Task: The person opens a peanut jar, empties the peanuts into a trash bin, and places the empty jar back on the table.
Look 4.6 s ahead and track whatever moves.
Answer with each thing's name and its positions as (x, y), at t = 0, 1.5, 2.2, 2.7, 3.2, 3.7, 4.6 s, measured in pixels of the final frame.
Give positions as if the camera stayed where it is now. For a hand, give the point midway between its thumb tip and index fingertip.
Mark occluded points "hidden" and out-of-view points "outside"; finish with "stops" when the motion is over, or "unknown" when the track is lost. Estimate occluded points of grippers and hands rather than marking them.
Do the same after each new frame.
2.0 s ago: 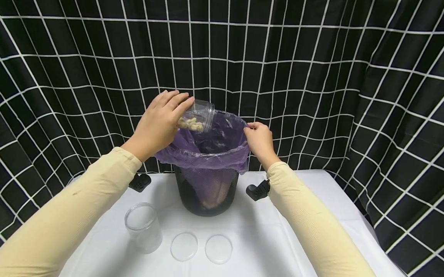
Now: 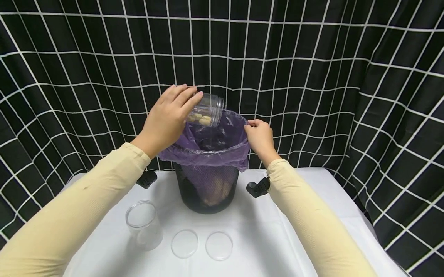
clear plastic peanut jar: (201, 109) (197, 99) (202, 117) (200, 116) (198, 113) (197, 123) (187, 123)
left hand: (204, 106) (201, 105) (204, 112) (202, 111) (202, 112) (203, 114) (191, 121)

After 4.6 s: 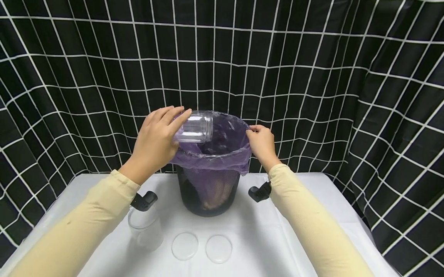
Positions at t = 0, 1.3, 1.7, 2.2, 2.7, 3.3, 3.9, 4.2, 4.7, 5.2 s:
clear plastic peanut jar: (191, 127) (190, 159) (194, 175) (203, 198) (208, 210) (208, 228) (208, 250) (204, 258) stops
left hand: (195, 125) (195, 160) (198, 174) (208, 195) (212, 206) (214, 222) (215, 243) (211, 252) stops

